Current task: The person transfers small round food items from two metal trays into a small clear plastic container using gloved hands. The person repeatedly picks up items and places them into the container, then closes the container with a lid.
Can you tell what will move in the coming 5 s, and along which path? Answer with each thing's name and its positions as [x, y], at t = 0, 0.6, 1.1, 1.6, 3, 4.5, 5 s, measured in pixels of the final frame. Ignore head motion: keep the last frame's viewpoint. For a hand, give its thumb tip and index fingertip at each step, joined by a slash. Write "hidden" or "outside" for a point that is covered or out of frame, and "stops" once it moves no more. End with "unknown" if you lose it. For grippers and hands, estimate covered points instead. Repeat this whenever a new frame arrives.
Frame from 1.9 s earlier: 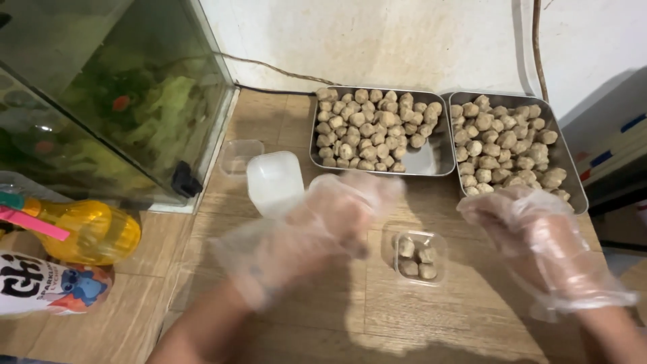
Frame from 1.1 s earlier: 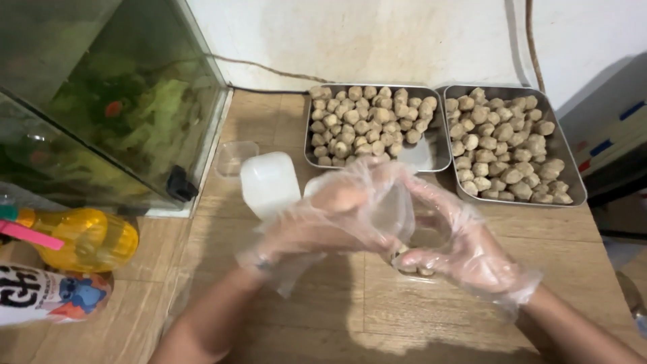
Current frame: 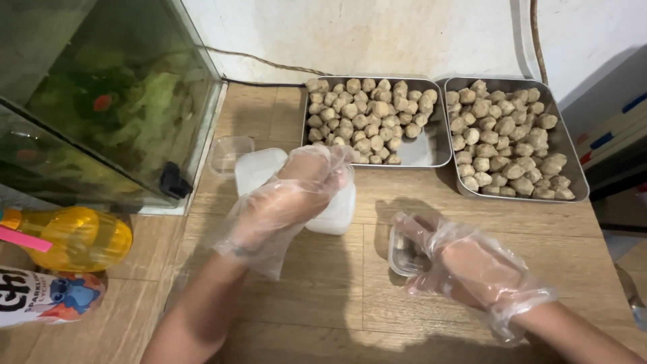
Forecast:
small clear plastic container: [411, 251] [488, 316] [522, 363] [522, 363] hidden hidden hidden
clear plastic lid: [411, 247] [489, 313] [522, 361] [522, 361] hidden hidden hidden
small clear plastic container: hidden hidden hidden hidden [267, 176] [419, 237] [424, 251]
handful of meatballs: hidden hidden hidden hidden [447, 172] [461, 191] [432, 230]
left hand: [303, 170]/[342, 157] [316, 168]/[360, 158] [410, 249]/[413, 231] [429, 202]/[411, 201] [206, 153]/[243, 133] [411, 255]/[426, 208] [397, 264]/[419, 224]
right hand: [442, 258]/[400, 203] [478, 317]/[464, 296] [408, 144]/[416, 133] [411, 145]/[419, 146] [448, 188]/[428, 162] [462, 208]/[439, 183] [406, 235]/[409, 267]

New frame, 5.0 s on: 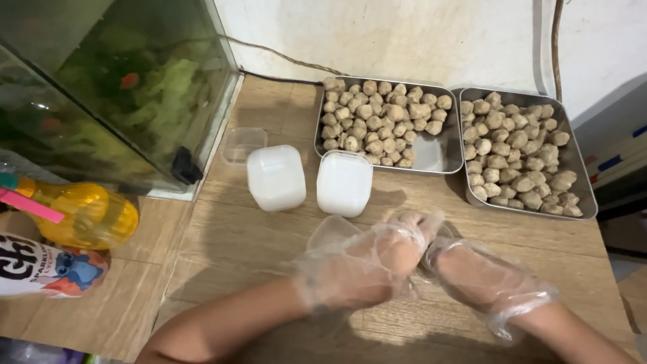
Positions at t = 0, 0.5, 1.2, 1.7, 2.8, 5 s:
small clear plastic container: [433, 253] [422, 253] [422, 253] [416, 254] [405, 261] [422, 273]
small clear plastic container: [245, 145] [245, 145] [245, 145] hidden [211, 137] hidden
handful of meatballs: [443, 234] [419, 263] stops
left hand: [406, 263]/[429, 227] [375, 264]/[361, 281] [265, 231]/[292, 213] [175, 196]/[243, 143] [174, 166]/[242, 132] [392, 284]/[387, 249]
right hand: [416, 236]/[416, 269] [405, 170]/[405, 158] [446, 224]/[427, 233] [429, 254]/[425, 267] [400, 283]/[400, 290] [451, 247]/[413, 227]

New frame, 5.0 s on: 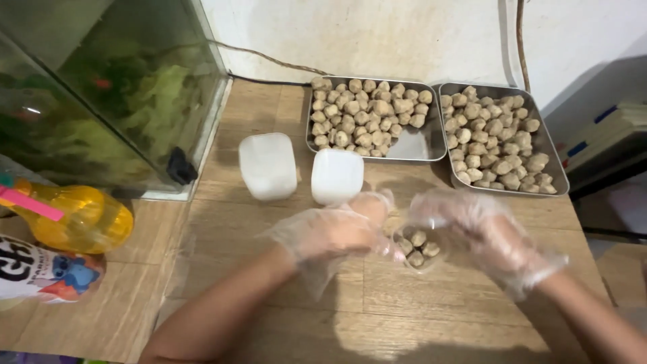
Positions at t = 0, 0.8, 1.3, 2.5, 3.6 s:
small clear plastic container: [419, 248] [422, 250] [429, 242] [427, 234] hidden
clear plastic lid: [425, 214] [423, 247] [427, 240] [425, 233] hidden
handful of meatballs: [417, 253] [416, 254] [421, 247] [422, 241] hidden
left hand: [391, 262]/[384, 231] [379, 232]/[397, 211] [408, 245]/[408, 203] [420, 214]/[415, 215] [290, 154]/[277, 152]
right hand: [444, 216]/[408, 204] [428, 295]/[412, 217] [429, 242]/[423, 204] [419, 242]/[418, 208] [399, 143]/[400, 137]

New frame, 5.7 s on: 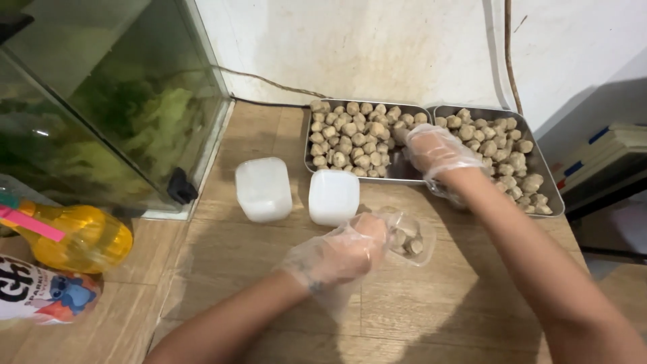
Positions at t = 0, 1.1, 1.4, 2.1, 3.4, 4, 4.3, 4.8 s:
small clear plastic container: [410, 240] [410, 234] [411, 232] [411, 232] [406, 230] [509, 345] [509, 345] hidden
clear plastic lid: hidden hidden hidden [338, 188] [406, 225] [509, 343] [509, 343] hidden
left hand: [368, 237]/[364, 217] [399, 239]/[402, 236] [295, 165]/[352, 149] [335, 214]/[345, 165] [390, 214]/[390, 226] [426, 248]/[422, 232] [344, 222]/[353, 180] [344, 229]/[360, 160]
right hand: [408, 145]/[411, 153] [432, 226]/[431, 225] [453, 186]/[442, 182] [456, 220]/[425, 205] [405, 223]/[382, 211] [393, 161]/[386, 142] [395, 159]/[392, 146] [433, 191]/[429, 177]

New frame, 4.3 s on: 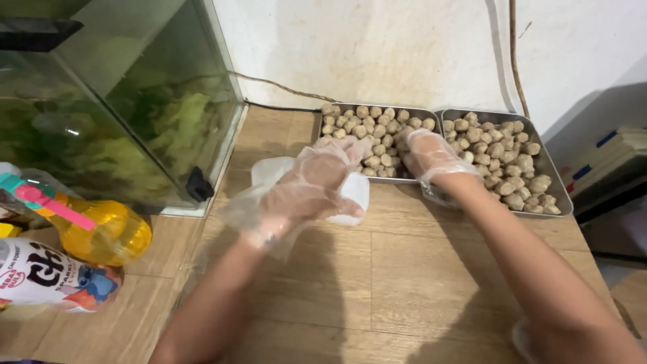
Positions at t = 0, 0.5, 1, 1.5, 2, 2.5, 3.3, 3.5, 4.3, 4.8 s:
small clear plastic container: hidden hidden [278, 179] [275, 177] [412, 237] [416, 233] [417, 227] stops
handful of meatballs: hidden [457, 181] [466, 192] [460, 193] [450, 218] [414, 233] stops
left hand: [358, 218]/[365, 179] [357, 224]/[373, 158] [242, 162]/[255, 167] [248, 162]/[255, 167] [350, 221]/[346, 204] [398, 223]/[408, 225] [414, 245]/[417, 239] [418, 240]/[432, 219] [294, 138]/[345, 150] [356, 217]/[368, 160]
right hand: [405, 160]/[402, 148] [444, 188]/[440, 175] [459, 196]/[449, 181] [456, 197]/[446, 185] [489, 235]/[432, 227] [422, 156]/[416, 154] [409, 225]/[401, 228] [438, 225]/[430, 217] [444, 194]/[444, 186] [443, 191]/[438, 185]

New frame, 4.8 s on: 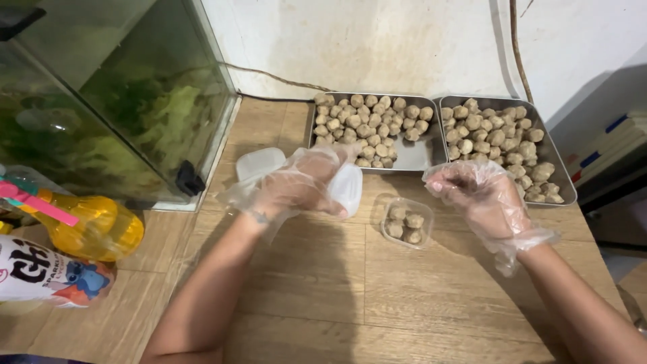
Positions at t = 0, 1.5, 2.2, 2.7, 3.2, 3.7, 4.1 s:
small clear plastic container: [406, 222] [406, 222] [406, 222] [403, 224] [397, 222] [471, 276] [471, 276]
clear plastic lid: [342, 184] [404, 176] [441, 205] [403, 221] [397, 218] [473, 272] [473, 272]
clear plastic lid: hidden hidden [330, 155] [332, 155] [333, 176] [337, 181] hidden
left hand: [345, 213]/[357, 154] [383, 162]/[395, 155] [425, 207]/[437, 200] [285, 131]/[325, 140] [287, 135]/[298, 131] [299, 169]/[319, 161] [292, 165]/[308, 151]
right hand: [434, 185]/[429, 178] [414, 225]/[413, 163] [426, 248]/[429, 149] [390, 246]/[389, 185] [371, 257]/[372, 209] [404, 186]/[402, 177] [401, 162]/[404, 145]

